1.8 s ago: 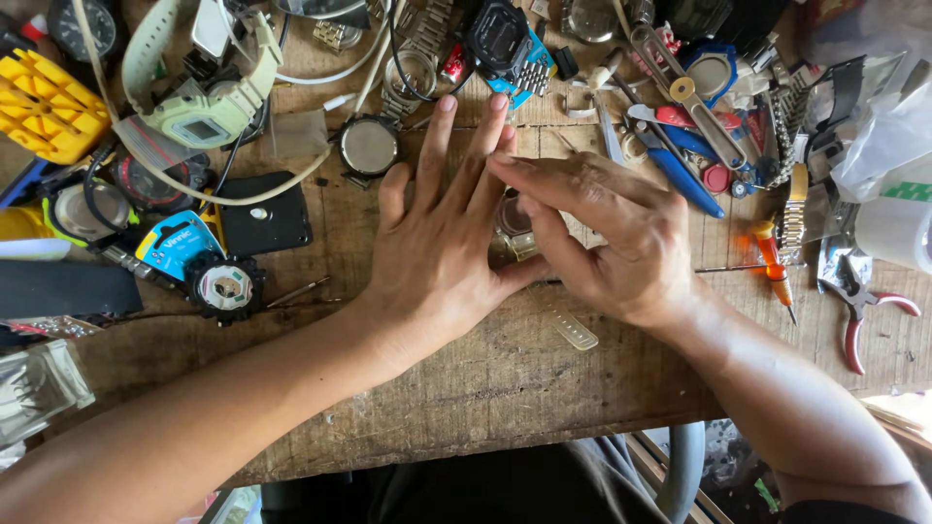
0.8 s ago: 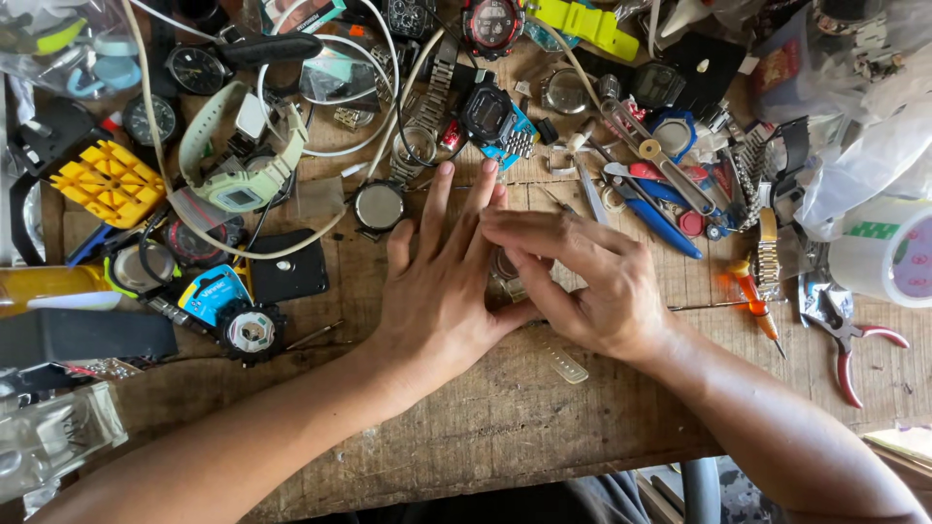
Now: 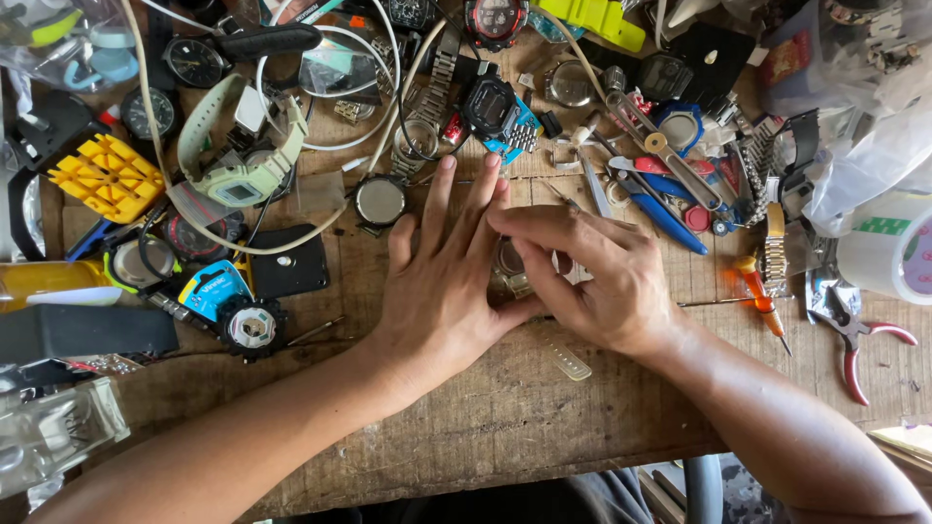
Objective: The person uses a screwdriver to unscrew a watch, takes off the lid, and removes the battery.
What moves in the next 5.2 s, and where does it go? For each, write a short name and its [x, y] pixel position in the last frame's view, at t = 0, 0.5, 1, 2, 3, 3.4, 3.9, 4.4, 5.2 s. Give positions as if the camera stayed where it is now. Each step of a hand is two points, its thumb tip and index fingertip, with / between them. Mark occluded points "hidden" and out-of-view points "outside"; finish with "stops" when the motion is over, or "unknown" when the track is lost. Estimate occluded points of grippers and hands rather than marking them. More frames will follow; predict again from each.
right hand: [519, 239]/[503, 213] [522, 242]/[499, 222] [499, 258]/[495, 225] [524, 240]/[536, 229] [528, 247]/[530, 229] [526, 245]/[532, 230] [544, 227]/[551, 214] [541, 262]/[541, 251] [533, 285]/[546, 265]

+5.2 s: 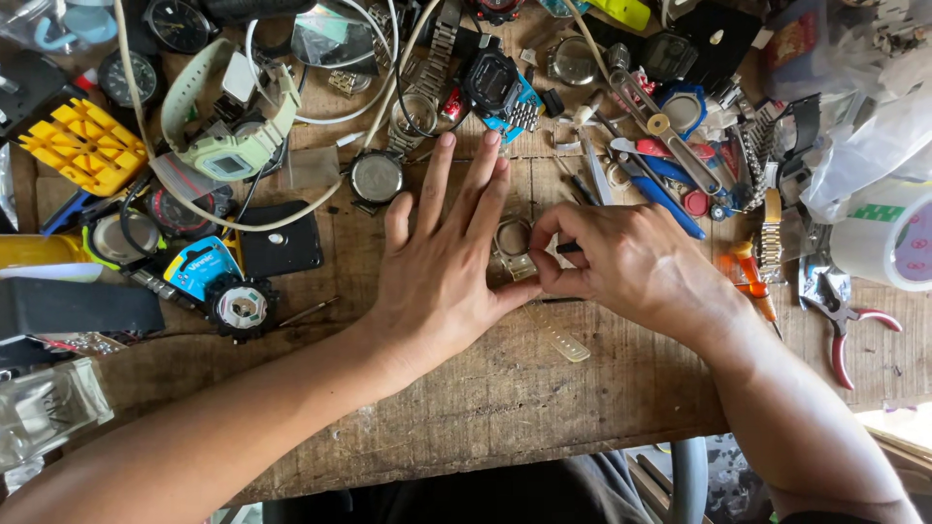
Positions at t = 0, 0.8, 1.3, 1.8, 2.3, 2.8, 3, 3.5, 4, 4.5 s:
round metal watch back lid: [513, 237] [513, 237] [514, 239] [516, 239] [516, 239] [512, 233] [513, 228] [552, 202] [558, 194] [563, 194]
right hand: [534, 266]/[548, 246] [533, 247]/[536, 240] [534, 243]/[517, 212] [538, 258]/[524, 222] [538, 244]/[525, 223] [531, 238]/[524, 229] [533, 235]/[532, 224] [574, 193]/[574, 196] [583, 188]/[578, 180] [588, 188]/[578, 179]

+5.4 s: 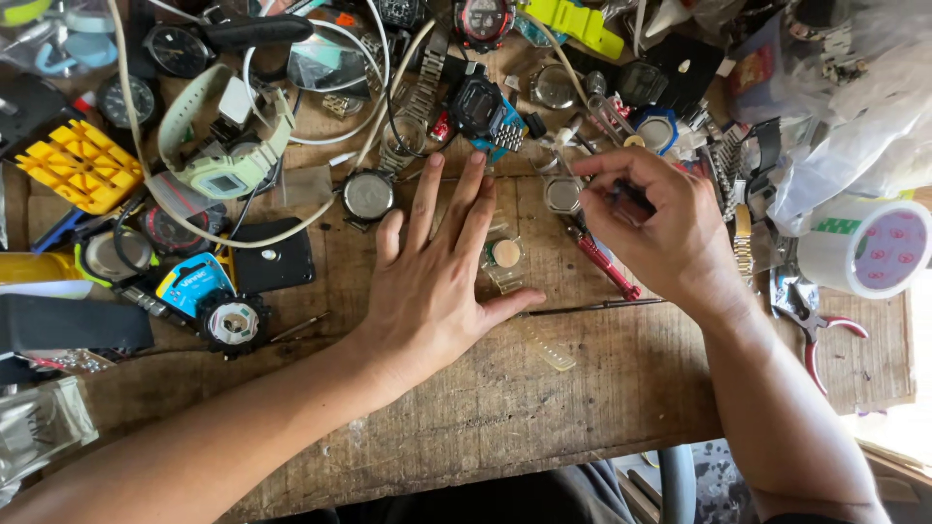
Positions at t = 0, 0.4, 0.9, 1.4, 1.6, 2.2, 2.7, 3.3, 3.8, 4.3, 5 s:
round metal watch back lid: [562, 194] [585, 187] [581, 195] stops
small black screwdriver: hidden hidden hidden [555, 221] [555, 221] [536, 238] [536, 240] stops
right hand: [588, 195]/[577, 176] [604, 176]/[610, 154] [516, 264]/[520, 245] [581, 210]/[583, 212] [599, 209]/[583, 195] [543, 239]/[541, 217] [543, 243]/[537, 220] [533, 254]/[527, 228] [534, 249]/[540, 230] [546, 244]/[527, 226] [541, 253]/[539, 223]

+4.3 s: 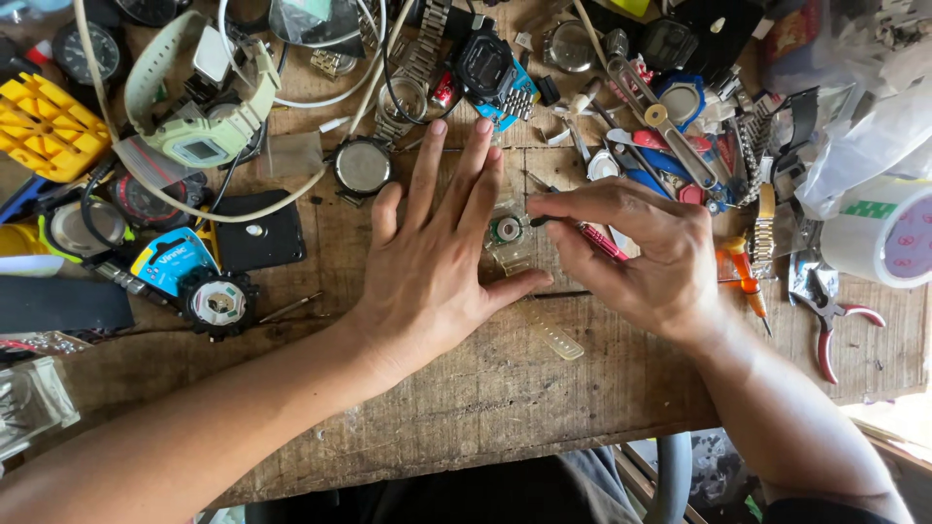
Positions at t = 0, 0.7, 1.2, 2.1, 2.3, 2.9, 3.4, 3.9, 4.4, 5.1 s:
small black screwdriver: [542, 220] [542, 222] [539, 223] [538, 225] [542, 220] [535, 226] [553, 218] [513, 227] [512, 226] [505, 233]
right hand: [557, 223]/[537, 202] [552, 232]/[552, 199] [546, 233]/[546, 207] [541, 236]/[549, 215] [562, 224]/[555, 197] [530, 246]/[538, 213] [561, 222]/[554, 201] [517, 231]/[516, 212] [516, 229]/[515, 210] [511, 239]/[508, 216]

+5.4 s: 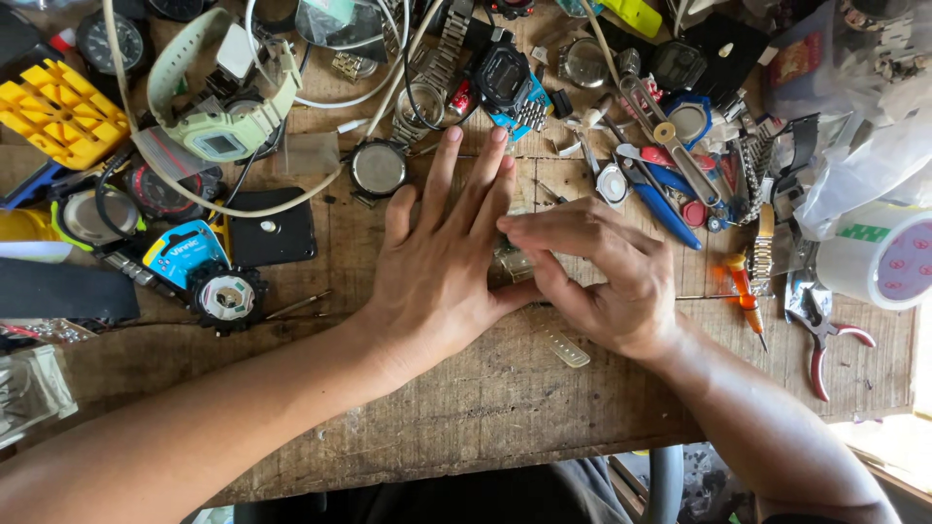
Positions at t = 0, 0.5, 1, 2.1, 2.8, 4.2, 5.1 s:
right hand: [526, 243]/[522, 228] [532, 245]/[525, 230] [517, 260]/[525, 233] [541, 239]/[526, 223] [544, 235]/[532, 205] [509, 259]/[539, 217] [518, 252]/[541, 230]

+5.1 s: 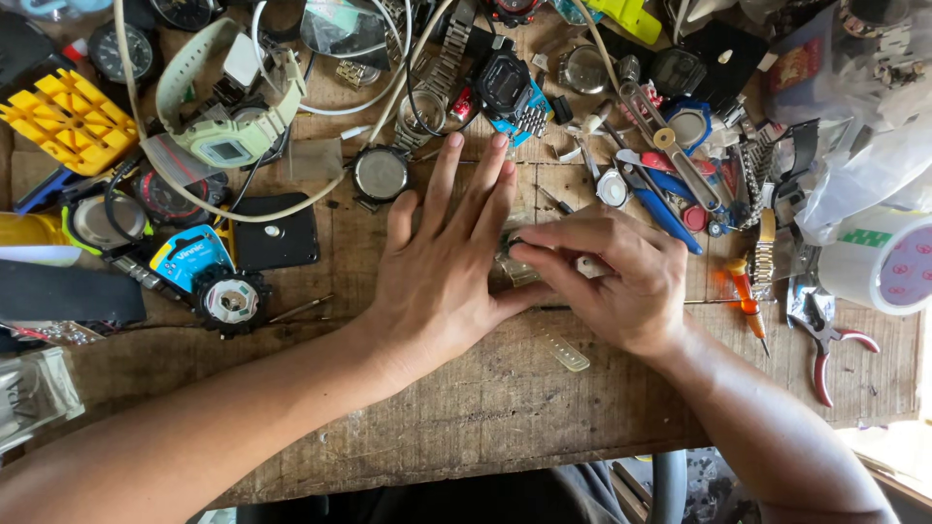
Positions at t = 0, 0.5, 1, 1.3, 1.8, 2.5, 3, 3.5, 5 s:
small black screwdriver: [517, 242] [517, 240] [553, 229] [554, 231] hidden hidden hidden hidden hidden
right hand: [517, 257]/[539, 236] [513, 256]/[532, 234] [559, 248]/[586, 220] [559, 242]/[586, 220] [548, 245]/[576, 221] [529, 262]/[555, 228] [537, 267]/[532, 244] [563, 237]/[543, 220] [536, 248]/[558, 224]

